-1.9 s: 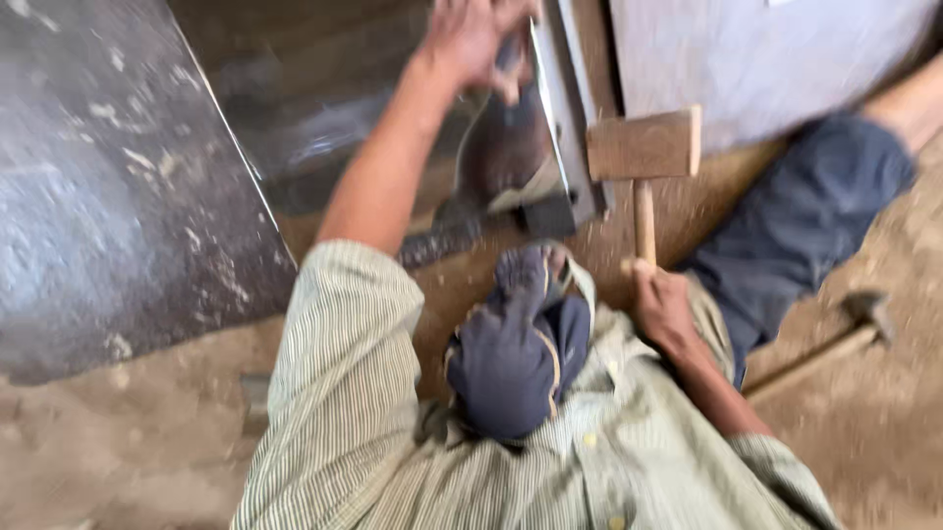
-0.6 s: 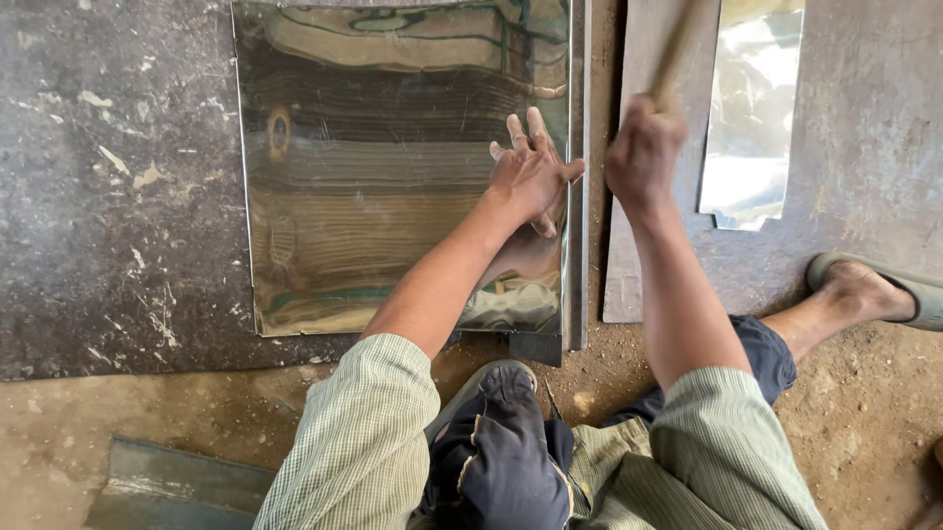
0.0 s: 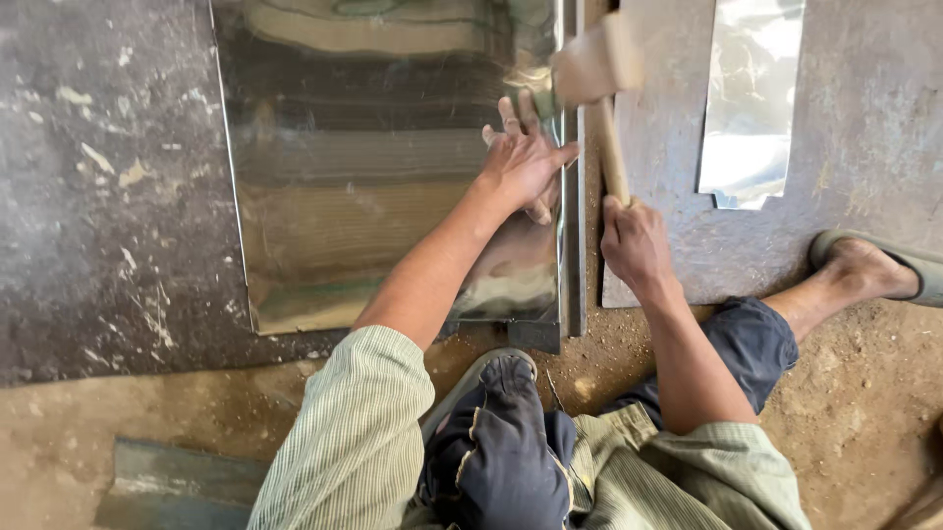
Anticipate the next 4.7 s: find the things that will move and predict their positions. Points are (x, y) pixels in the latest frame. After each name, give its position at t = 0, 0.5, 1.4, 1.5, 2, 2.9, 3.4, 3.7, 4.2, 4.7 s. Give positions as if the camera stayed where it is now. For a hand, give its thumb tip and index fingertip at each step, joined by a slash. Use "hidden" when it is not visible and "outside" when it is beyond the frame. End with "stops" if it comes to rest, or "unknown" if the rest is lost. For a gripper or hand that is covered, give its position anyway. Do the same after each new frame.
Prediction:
wooden mallet: (604, 96) (824, 90) (729, 22) (752, 34) (668, 22) (636, 182) (648, 257) (599, 276) (600, 307) (756, 282)
large shiny metal sheet: (390, 159) (394, 153) (400, 156) (399, 154) (403, 159) (405, 171) (398, 171) (397, 175) (401, 171) (405, 172)
left hand: (540, 226)/(577, 146) (550, 202)/(570, 153) (539, 228)/(575, 143) (539, 229)/(577, 142) (562, 201)/(570, 118) (522, 154)/(523, 112) (522, 150)/(520, 115) (515, 161)/(515, 131) (516, 159)/(517, 125) (524, 153)/(525, 112)
right hand: (623, 205)/(618, 235) (671, 155)/(648, 159) (678, 86)/(646, 126) (692, 78)/(651, 105) (640, 108)/(628, 159) (624, 271)/(611, 300) (614, 329)/(609, 356) (609, 360)/(602, 383) (605, 386)/(596, 407) (649, 321)/(633, 335)

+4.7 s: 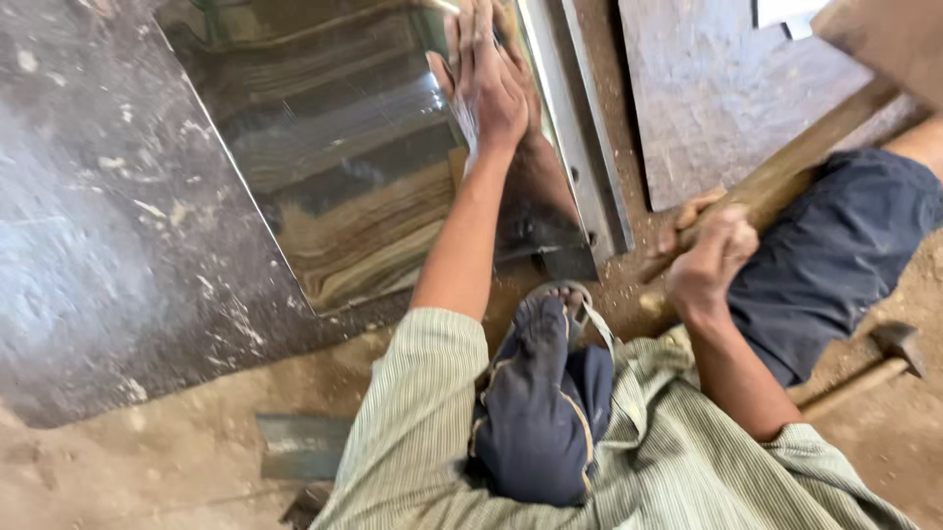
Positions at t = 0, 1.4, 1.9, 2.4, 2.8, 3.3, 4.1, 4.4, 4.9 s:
wooden mallet: (840, 115) outside outside outside outside (677, 27) (704, 133) (672, 143) (638, 190)
large shiny metal sheet: (376, 125) (380, 104) (387, 108) (386, 105) (380, 109) (385, 109) (377, 122) (385, 123) (380, 129)
left hand: (498, 52)/(481, 0) (493, 52)/(468, 1) (495, 54)/(468, 0) (496, 55)/(468, 0) (489, 55)/(468, 2) (490, 57)/(469, 4) (492, 62)/(471, 17) (486, 62)/(471, 19) (483, 67)/(474, 44)
right hand: (696, 207)/(679, 229) (639, 9)/(621, 56) outside/(592, 44) outside/(582, 16) (636, 27)/(618, 67) (649, 111)/(634, 140) (664, 223)/(653, 235) (660, 241)/(644, 270) (647, 283)/(642, 318)

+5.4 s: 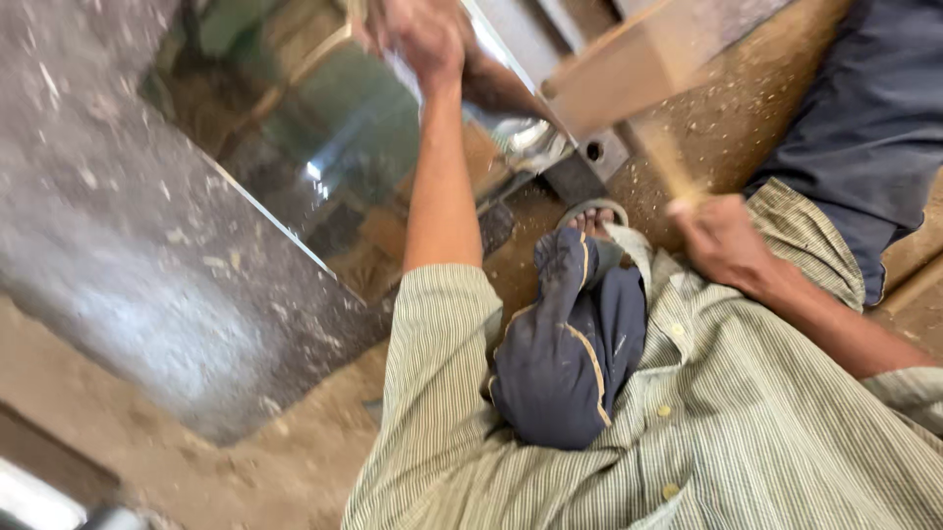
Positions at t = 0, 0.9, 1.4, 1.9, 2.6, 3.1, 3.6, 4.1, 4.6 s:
wooden mallet: (637, 106) (770, 20) stops
large shiny metal sheet: (353, 101) (354, 87) (350, 88) outside outside outside stops
steel rail with two holes: (528, 44) (528, 44) (528, 44) (528, 44) (528, 44) (502, 38) (518, 30) outside outside
right hand: (683, 209)/(692, 230) (673, 121)/(701, 67) (534, 174)/(542, 142) (539, 23)/outside outside (577, 183)/(620, 148) (623, 160)/(627, 70) (634, 127)/(650, 79) (629, 136)/(659, 97)

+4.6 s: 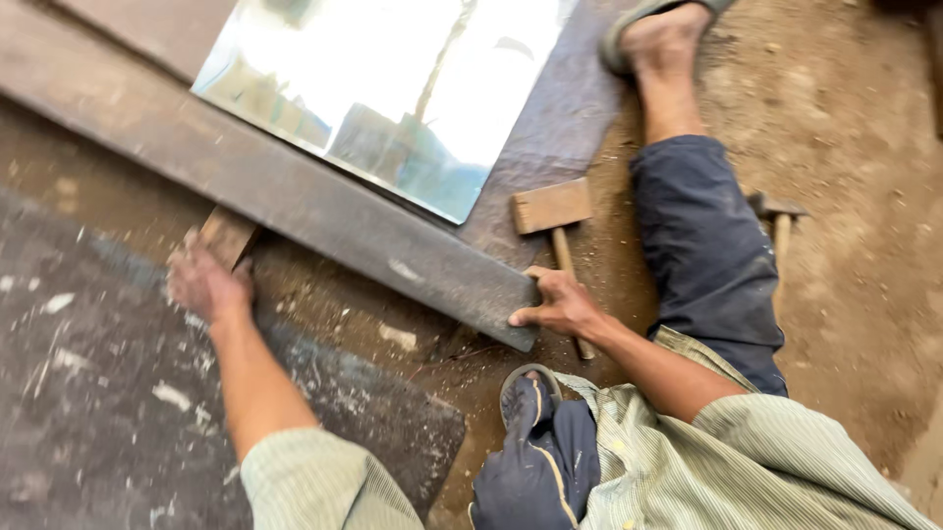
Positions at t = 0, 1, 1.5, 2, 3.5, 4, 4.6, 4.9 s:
steel rail with two holes: (250, 169) (441, 285) (436, 319) (310, 249) (462, 349) (462, 349) (462, 349) (390, 302)
small wooden block: (227, 237) (674, 290) (647, 294) (715, 289) hidden hidden hidden (866, 336)
left hand: (252, 255)/(187, 227) (562, 290)/(542, 286) (530, 347)/(518, 346) (527, 334)/(519, 296) (499, 459)/(503, 445) outside outside outside
right hand: (513, 324)/(520, 289) (669, 277)/(656, 273) (644, 282)/(634, 281) (704, 270)/(681, 256) (474, 233)/(466, 217) unknown

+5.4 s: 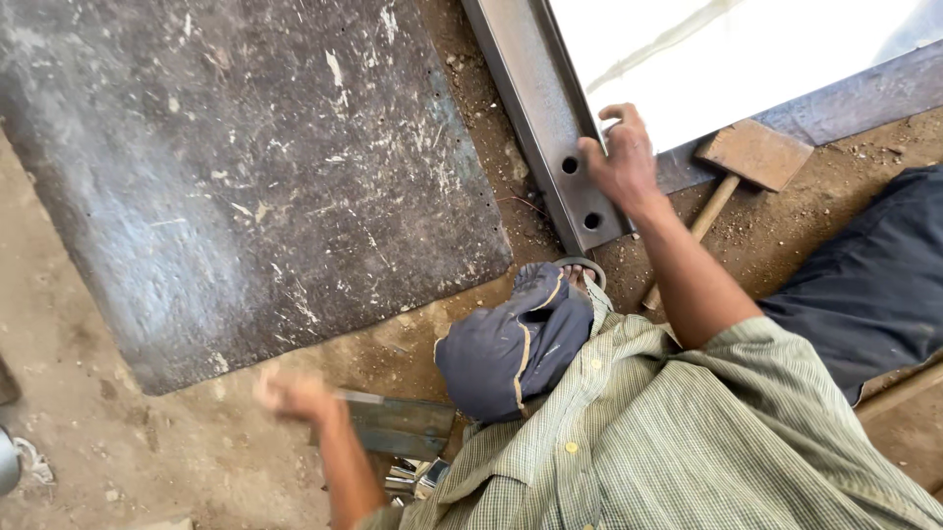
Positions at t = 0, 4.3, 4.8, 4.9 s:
wooden mallet: (737, 174) (630, 170) (642, 185) (646, 165)
steel rail with two holes: (538, 96) hidden hidden (561, 142)
right hand: (584, 144)/(594, 142) (643, 247)/(648, 262) (654, 256)/(658, 275) (656, 251)/(661, 274)

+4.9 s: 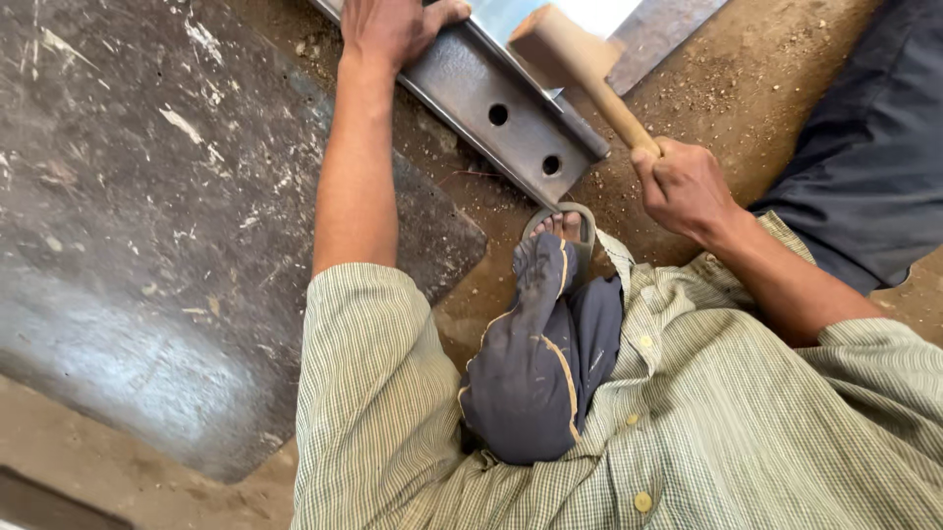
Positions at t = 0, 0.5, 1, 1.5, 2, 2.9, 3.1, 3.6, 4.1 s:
wooden mallet: (586, 71) (596, 45) outside outside outside outside outside outside outside
steel rail with two holes: (471, 85) (413, 35) outside outside outside outside outside outside outside
left hand: (461, 12)/(437, 2) (461, 2)/outside outside outside outside outside outside outside outside
right hand: (637, 160)/(653, 181) (650, 136)/(663, 154) outside outside outside outside outside outside outside

